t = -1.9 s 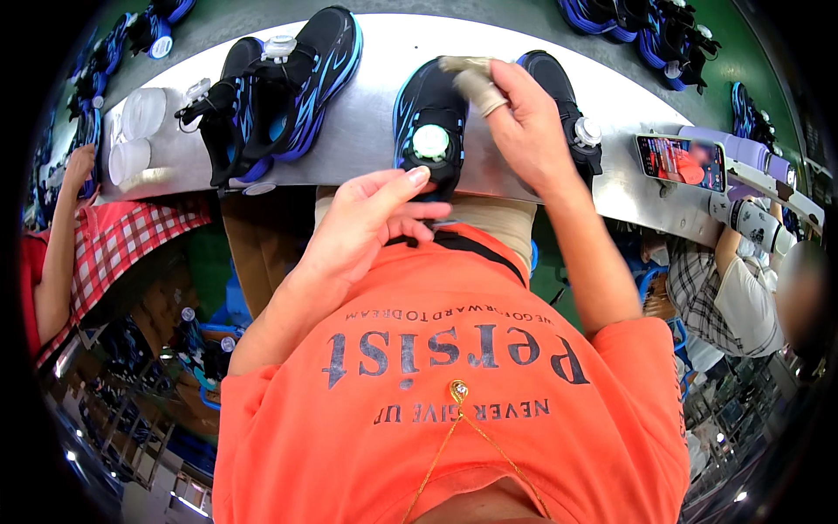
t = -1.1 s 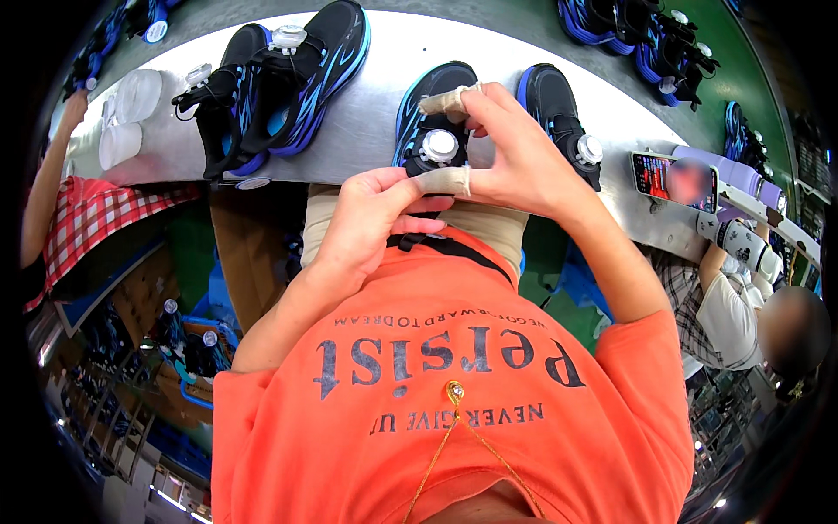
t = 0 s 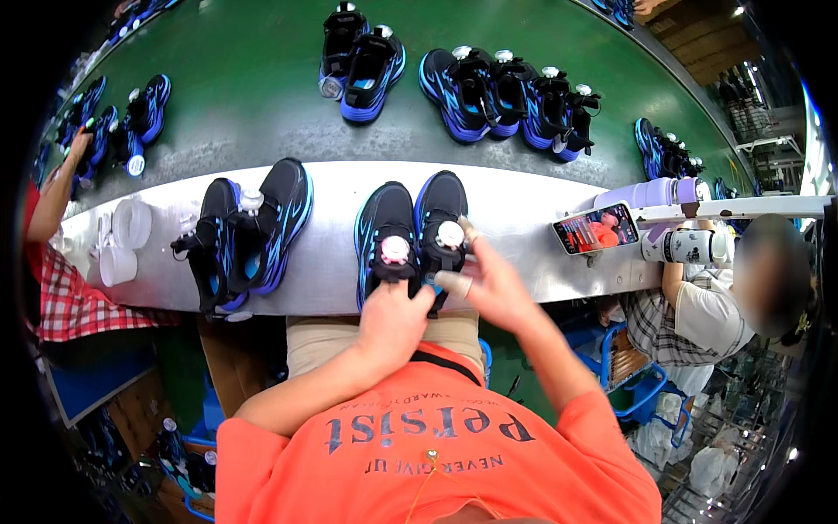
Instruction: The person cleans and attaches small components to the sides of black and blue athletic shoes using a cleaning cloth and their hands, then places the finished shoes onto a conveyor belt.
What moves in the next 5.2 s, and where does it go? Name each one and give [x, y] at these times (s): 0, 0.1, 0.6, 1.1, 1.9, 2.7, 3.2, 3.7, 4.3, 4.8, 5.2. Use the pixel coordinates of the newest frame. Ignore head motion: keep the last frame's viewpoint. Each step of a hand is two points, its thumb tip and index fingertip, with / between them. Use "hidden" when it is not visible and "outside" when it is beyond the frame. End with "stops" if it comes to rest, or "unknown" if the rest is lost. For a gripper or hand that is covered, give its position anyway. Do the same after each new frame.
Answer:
black and blue sneaker with dial: [388, 242] [380, 219] [230, 64] [288, 37] [225, 92] stops
black and blue sneaker with dial: [443, 233] [439, 230] [275, 48] [340, 34] [265, 70] stops
black and blue sneaker with dial and round tag: [340, 50] [340, 50] [340, 50] [365, 75] [377, 203] [377, 203] [377, 203] [377, 203] [377, 203] [362, 229] [368, 223]
black and blue sneaker with dial: [373, 76] [373, 76] [373, 76] [376, 84] [415, 246] [413, 268] [412, 253] [414, 254] [410, 277] stops
black and blue sneaker with dial and round tag: [454, 94] [454, 94] [490, 57] [453, 69] stops
black and blue sneaker with dial: [505, 96] [505, 96] [525, 60] [499, 92] stops
black and blue sneaker with dial and round tag: [545, 110] [545, 110] [556, 93] [540, 115] stops
left hand: [426, 315]/[432, 288] [407, 281]/[399, 262] [261, 75]/[252, 68] [323, 74]/[323, 60] [332, 280]/[366, 247] [374, 245]/[372, 242] [394, 275]/[393, 282] [401, 281]/[407, 286] [498, 323]/[546, 269] [340, 208]/[340, 197] [359, 236]/[346, 247]
right hand: [448, 267]/[466, 218] [460, 213]/[471, 166] [524, 87]/[527, 66] [369, 127]/[373, 107] [455, 224]/[425, 186] [422, 274]/[405, 251] [416, 255]/[411, 229] [409, 261]/[413, 237] [446, 162]/[416, 134] [395, 231]/[370, 204] [384, 231]/[359, 199]

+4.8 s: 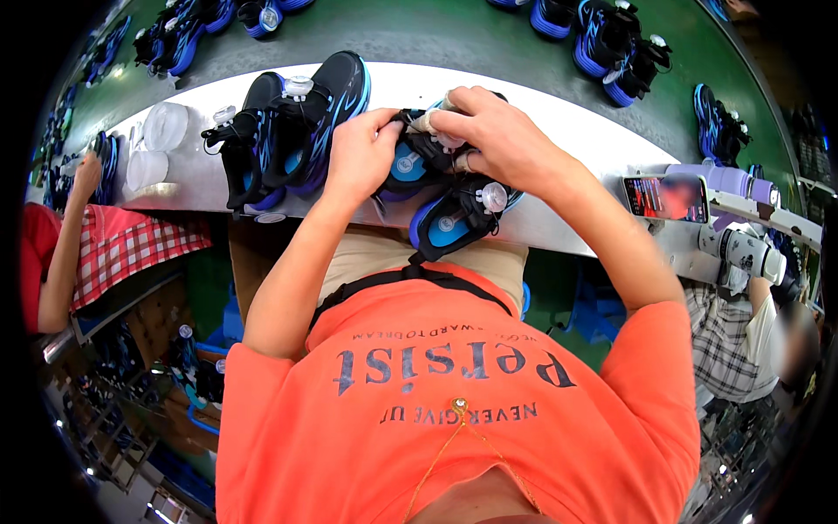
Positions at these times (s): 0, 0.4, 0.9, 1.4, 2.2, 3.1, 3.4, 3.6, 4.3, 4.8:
black and blue sneaker with dial and round tag: [422, 151] [424, 146] [430, 138] [442, 163] [431, 161] stops
black and blue sneaker with dial: [465, 214] [465, 214] [465, 214] [488, 212] [494, 205] [498, 208] [502, 207] [502, 210] [504, 212] [487, 204]
left hand: [399, 125]/[400, 113] [418, 158]/[401, 167] [417, 162]/[414, 173] [445, 151]/[444, 130] [475, 245]/[477, 249] [476, 241]/[489, 248] [481, 239]/[494, 247] [481, 238]/[493, 247] [483, 238]/[496, 248] [463, 248]/[454, 242]
right hand: [459, 157]/[435, 124] [448, 157]/[422, 119] [432, 147]/[427, 117] [490, 224]/[476, 192] [494, 233]/[490, 205] [493, 228]/[490, 199] [494, 231]/[492, 205] [491, 232]/[491, 202] [498, 236]/[492, 211] [489, 196]/[490, 164]

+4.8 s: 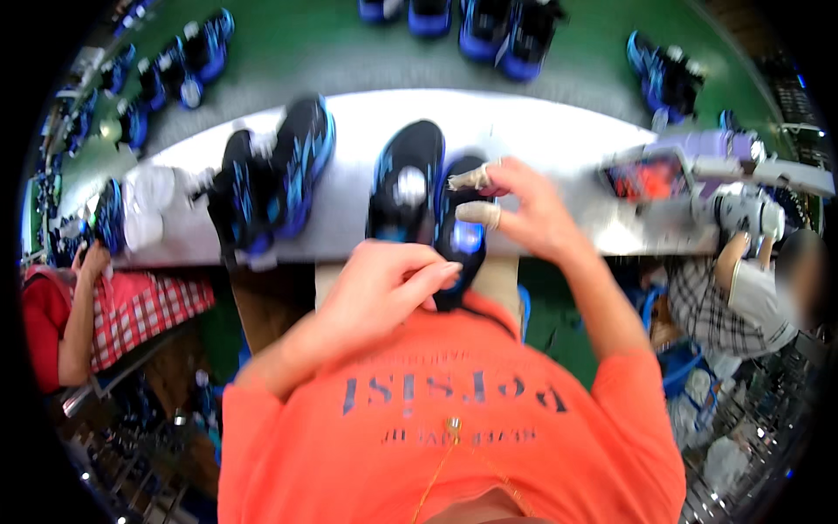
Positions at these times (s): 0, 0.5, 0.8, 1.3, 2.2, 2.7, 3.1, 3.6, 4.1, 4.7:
black and blue sneaker with dial and round tag: [406, 190] [408, 218] [411, 220] [409, 226] [409, 212] [407, 207] [407, 203] [409, 211] [419, 203] [367, 8]
black and blue sneaker with dial: [462, 229] [457, 230] [457, 230] [457, 230] [457, 230] [457, 230] [457, 230] [457, 230] [476, 212] [424, 4]
black and blue sneaker with dial: [428, 14] hidden hidden hidden hidden hidden hidden hidden outside outside
black and blue sneaker with dial and round tag: [484, 26] [484, 26] [484, 26] [484, 26] [484, 26] [484, 26] [484, 26] [484, 26] [484, 26] [550, 18]
black and blue sneaker with dial: [529, 38] [529, 38] [529, 38] [529, 38] [529, 38] [529, 38] [529, 38] [529, 38] [529, 38] [589, 34]
left hand: [449, 276]/[441, 270] [424, 218]/[424, 185] [415, 225]/[429, 183] [409, 225]/[433, 187] [393, 240]/[410, 255] [403, 244]/[419, 247] [401, 242]/[419, 244] [404, 244]/[422, 240] [470, 278]/[460, 266] [401, 24]/[401, 24]
right hand: [467, 218]/[462, 186] [390, 163]/[379, 139] [394, 157]/[381, 136] [389, 160]/[380, 138] [451, 211]/[404, 178] [433, 235]/[395, 208] [422, 231]/[404, 209] [425, 231]/[410, 205] [319, 32]/[354, 7] [502, 20]/[514, 8]

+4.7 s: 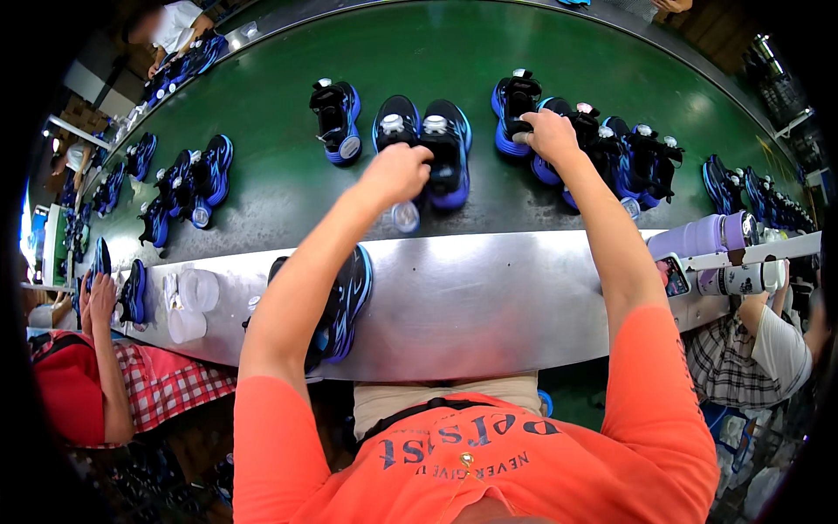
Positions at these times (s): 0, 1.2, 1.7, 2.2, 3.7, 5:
black and blue sneaker with dial and round tag: [397, 144] [446, 168] stops
black and blue sneaker with dial: [445, 151] [484, 167] stops
black and blue sneaker with dial and round tag: [337, 121] [448, 300] [432, 293] stops
black and blue sneaker with dial: [516, 113] [498, 343] [483, 341] [492, 342] [487, 346] [485, 344]
black and blue sneaker with dial and round tag: [555, 138] [565, 198] stops
black and blue sneaker with dial: [588, 157] [598, 222] stops
left hand: [427, 163]/[427, 160] [405, 383]/[430, 353] [446, 339]/[447, 326] [464, 359]/[457, 363] [474, 360]/[474, 370] [477, 361]/[474, 372]
right hand: [515, 139]/[524, 124] [537, 330]/[519, 309] [495, 355]/[477, 327] [491, 358]/[478, 336] [486, 362]/[487, 338] [485, 345]/[472, 331]

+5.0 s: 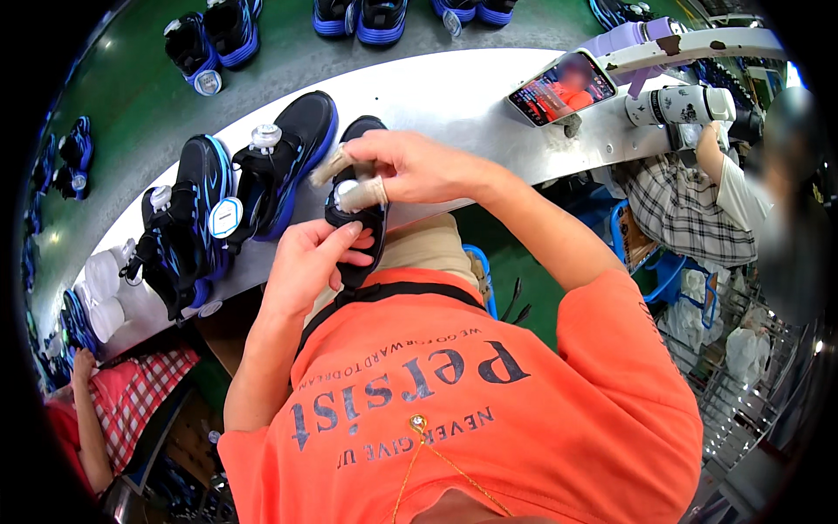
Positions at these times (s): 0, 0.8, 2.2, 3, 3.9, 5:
black and blue sneaker with dial and round tag: [283, 164] [283, 164] [283, 164] [283, 164] [283, 164] [330, 201]
black and blue sneaker with dial: [357, 199] [354, 189] [361, 186] [361, 186] [362, 194] [425, 111]
left hand: [355, 224]/[360, 240] [364, 228]/[372, 234] [375, 229]/[380, 240] [373, 227]/[377, 236] [319, 242]/[328, 230] [280, 204]/[280, 197]
right hand: [353, 198]/[335, 187] [368, 207]/[340, 188] [367, 219]/[351, 202] [380, 200]/[361, 179] [381, 244]/[382, 164] [340, 221]/[312, 204]

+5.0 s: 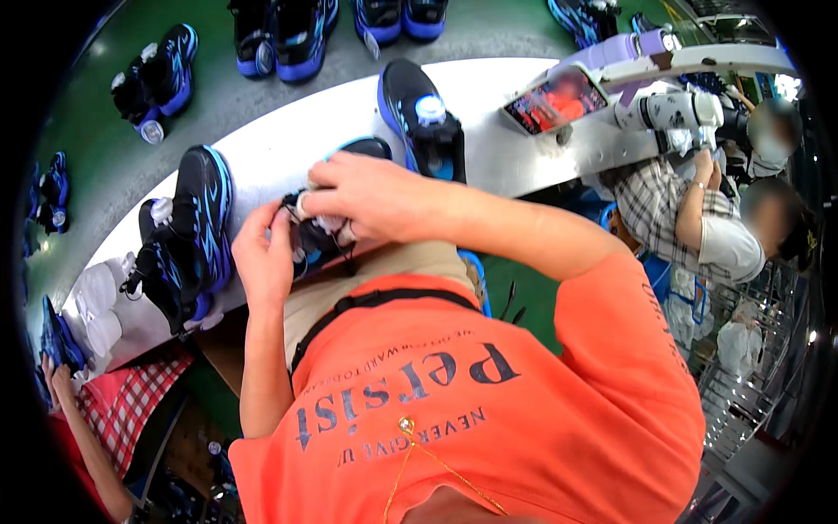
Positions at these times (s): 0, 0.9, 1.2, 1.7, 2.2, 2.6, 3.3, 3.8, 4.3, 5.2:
black and blue sneaker with dial and round tag: [330, 210] [324, 212] [321, 205] [319, 209] [318, 206] [318, 188] [319, 176] [321, 161] [172, 61] [160, 105]
black and blue sneaker with dial: [423, 121] [423, 121] [423, 121] [423, 121] [423, 121] [423, 121] [414, 135] [376, 186] [210, 31] [201, 74]
black and blue sneaker with dial and round tag: [255, 37] [255, 37] [255, 37] [255, 37] [255, 37] [255, 37] [255, 37] [221, 28] [296, 6] [264, 160]
black and blue sneaker with dial: [304, 37] [304, 37] [304, 37] [304, 37] [304, 37] [304, 37] [304, 37] [268, 23] [354, 6] [319, 210]
left hand: [281, 214]/[279, 206] [327, 244]/[340, 250] [335, 244]/[345, 247] [338, 249]/[343, 245] [337, 249]/[344, 246] [338, 234]/[345, 233] [388, 258]/[381, 214] [371, 229]/[358, 210] [191, 74]/[187, 64] [290, 237]/[283, 208]
right hand: [341, 230]/[314, 214] [340, 221]/[321, 191] [342, 220]/[318, 194] [340, 229]/[316, 203] [345, 221]/[326, 196] [349, 208]/[329, 186] [440, 137]/[438, 119] [212, 100]/[222, 68] [311, 48]/[319, 28] [371, 157]/[327, 138]

